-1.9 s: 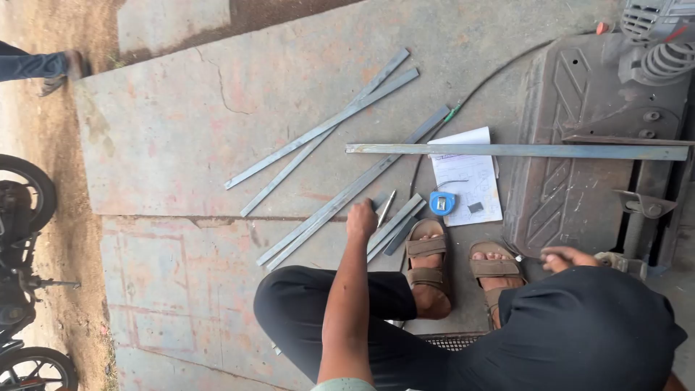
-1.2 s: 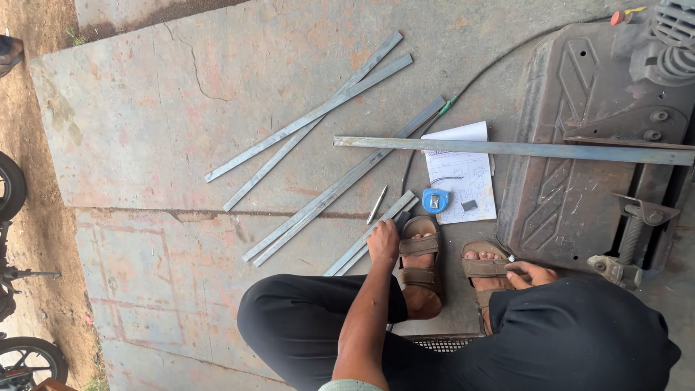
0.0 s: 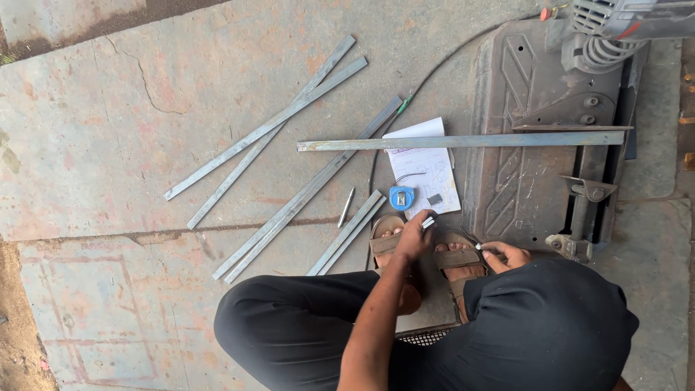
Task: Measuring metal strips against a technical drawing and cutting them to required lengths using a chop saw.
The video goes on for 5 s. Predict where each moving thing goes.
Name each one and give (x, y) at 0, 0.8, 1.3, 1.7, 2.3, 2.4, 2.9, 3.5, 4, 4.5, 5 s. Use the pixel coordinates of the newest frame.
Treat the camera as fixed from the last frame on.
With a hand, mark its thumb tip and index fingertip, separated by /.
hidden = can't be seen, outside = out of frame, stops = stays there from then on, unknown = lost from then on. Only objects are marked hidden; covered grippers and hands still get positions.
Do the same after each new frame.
blue tape measure: (402, 198) (402, 198) (402, 198) (402, 198) (423, 186) (428, 188) (442, 211) (468, 254) (467, 253) hidden hidden
bunch of short metal pieces: (427, 223) (374, 201) (314, 149) (299, 131) stops
white chalk stick: (480, 247) (481, 248) (487, 258) (486, 255) (491, 249) (493, 254) (504, 251) (516, 248) (519, 252) (523, 257) (526, 261)
left hand: (435, 225)/(435, 214) (369, 215)/(370, 204) (310, 165)/(308, 154) (353, 173)/(345, 140) (414, 207)/(422, 183) (416, 210)/(424, 188) (411, 220)/(412, 202) (468, 255)/(464, 238) (463, 254)/(458, 238) (441, 230)/(442, 189) (447, 231)/(449, 197)
right hand: (486, 253)/(483, 246) (494, 252)/(492, 244) (504, 258)/(502, 254) (502, 259)/(501, 253) (487, 263)/(491, 252) (489, 265)/(494, 254) (482, 248)/(491, 252) (512, 249)/(507, 235) (481, 248)/(481, 244) (515, 245)/(516, 243) (506, 257)/(504, 245)

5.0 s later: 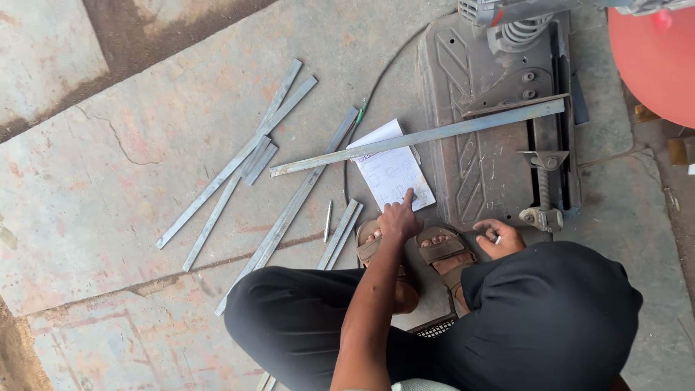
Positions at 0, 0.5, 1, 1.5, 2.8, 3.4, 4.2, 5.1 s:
blue tape measure: hidden hidden (446, 226) (443, 234) (414, 136) (411, 138) (404, 135) (395, 170)
short flat metal piece: (579, 100) (579, 100) (579, 100) (579, 100) (579, 100) (579, 100) hidden (551, 139)
left hand: (417, 223)/(413, 192) (434, 219)/(416, 214) (454, 240)/(444, 225) (456, 248)/(446, 234) (428, 130)/(422, 132) (427, 137)/(418, 133) (420, 135)/(412, 130) (422, 165)/(406, 165)
right hand: (479, 239)/(474, 228) (466, 250)/(459, 251) (475, 197)/(472, 183) (434, 149)/(428, 125) (561, 109)/(563, 104) (547, 116)/(549, 111) (559, 116)/(566, 95) (550, 135)/(545, 140)

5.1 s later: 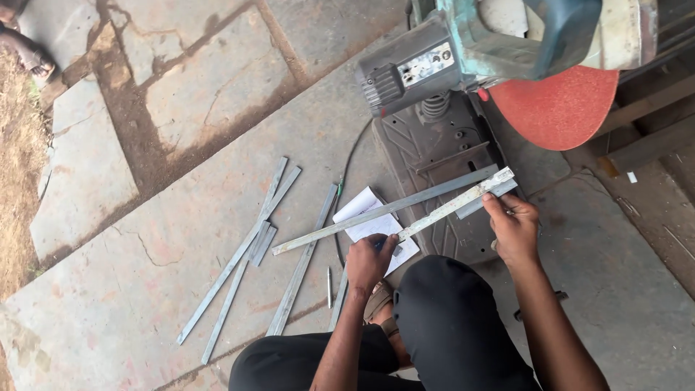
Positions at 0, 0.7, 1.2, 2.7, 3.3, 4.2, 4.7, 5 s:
blue tape measure: (378, 243) (373, 244) (372, 243) (363, 237) (362, 236) (364, 241) (365, 242) (366, 246)
short flat metal piece: (485, 200) (480, 198) (469, 197) (463, 181) (463, 180) (464, 179) (469, 178) (472, 178)
left hand: (395, 236)/(384, 238) (390, 238)/(382, 241) (389, 236)/(380, 239) (377, 230)/(366, 229) (375, 229)/(365, 229) (376, 232)/(366, 231) stops
right hand: (486, 197)/(484, 201) (482, 194)/(479, 198) (473, 193)/(471, 197) (486, 186)/(474, 199) (485, 187)/(475, 202) (481, 187)/(472, 190) (493, 183)/(483, 184) (499, 182)/(489, 185)

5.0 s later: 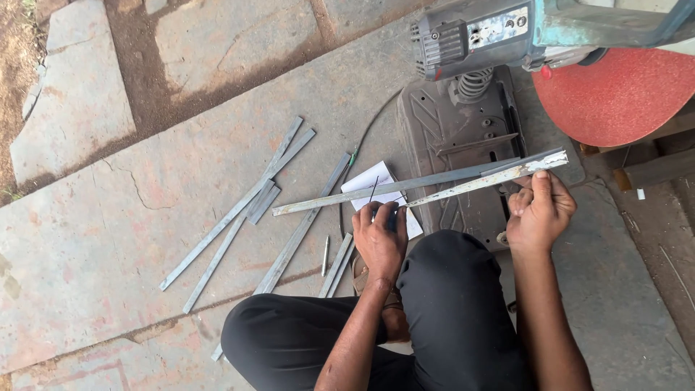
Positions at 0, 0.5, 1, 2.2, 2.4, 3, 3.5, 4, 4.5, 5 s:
long flat metal strip: (397, 186) (397, 186) (397, 186) (401, 184) (398, 185) (397, 189) (397, 201) (396, 204) stops
blue tape measure: (389, 218) (387, 219) (388, 219) (396, 188) (401, 179) stops
white chalk stick: hidden hidden hidden (516, 213) (533, 216) (509, 189) (482, 169) (481, 168) (477, 172) (472, 172)
short flat metal piece: (523, 162) (520, 163) (518, 165) (461, 226) stops
left hand: (402, 210)/(394, 206) (403, 212)/(395, 207) (403, 213)/(395, 207) (405, 190)/(400, 189) (408, 182)/(404, 181) (409, 182)/(406, 181) (412, 185)/(407, 183) stops
right hand: (543, 172)/(532, 174) (543, 171)/(532, 174) (541, 173)/(529, 175) (499, 218)/(500, 203) (522, 227)/(516, 213) (506, 207)/(504, 198) (487, 185)/(492, 181) (487, 183)/(489, 175) (485, 189)/(486, 179) (483, 187)/(482, 179)

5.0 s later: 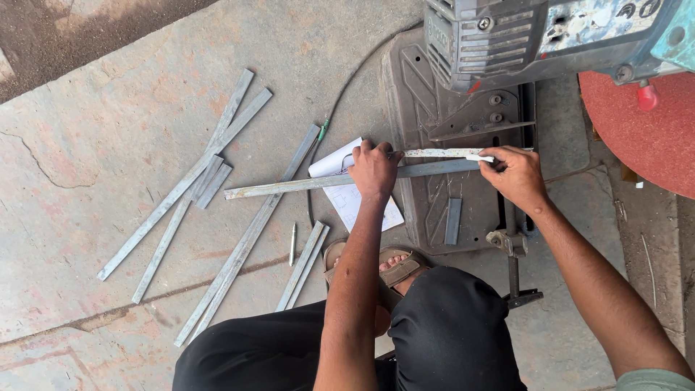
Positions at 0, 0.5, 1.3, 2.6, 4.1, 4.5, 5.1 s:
long flat metal strip: (376, 176) (378, 172) (388, 167) (389, 133) stops
blue tape measure: (384, 155) (386, 154) (338, 235) (337, 244) stops
white chalk stick: (480, 157) (535, 192) (467, 218) (429, 221) stops
Bosch chop saw: (632, 27) (632, 27) (632, 27) (592, 43) (623, 91) (645, 81) (576, 118)
left hand: (403, 155)/(390, 152) (403, 156)/(391, 151) (350, 219)/(343, 218) (340, 152)/(338, 149) (355, 140)/(358, 141) stops
right hand: (483, 162)/(482, 152) (535, 199)/(537, 186) (467, 221)/(479, 211) outside outside outside (685, 246)/(674, 249)

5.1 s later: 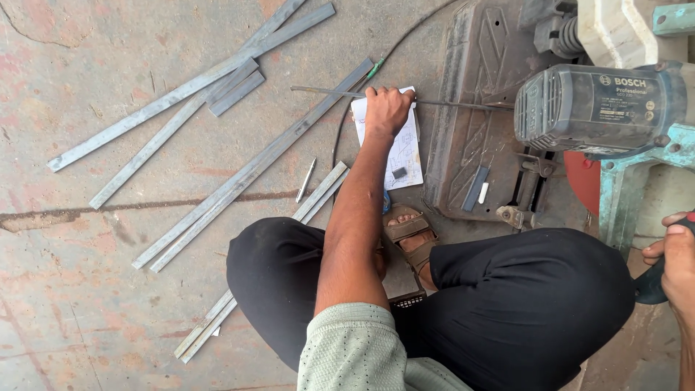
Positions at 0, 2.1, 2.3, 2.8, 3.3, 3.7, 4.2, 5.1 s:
long flat metal strip: (431, 102) (406, 86) (405, 88) (405, 89) (403, 89) (401, 88) (401, 85) outside
Bosch chop saw: (628, 117) (516, 103) (514, 104) (513, 103) (509, 106) (505, 106) (500, 103) outside
left hand: (402, 100)/(407, 101) (371, 85)/(372, 88) (372, 85)/(371, 87) (376, 88)/(371, 87) (375, 89)/(370, 87) (371, 86)/(368, 86) (371, 86)/(369, 84) outside
right hand: (678, 231)/(666, 234) (545, 203)/(551, 194) (551, 205)/(578, 179) (557, 209)/(611, 173) (557, 210)/(609, 175) (551, 210)/(606, 177) (541, 207)/(592, 173) outside

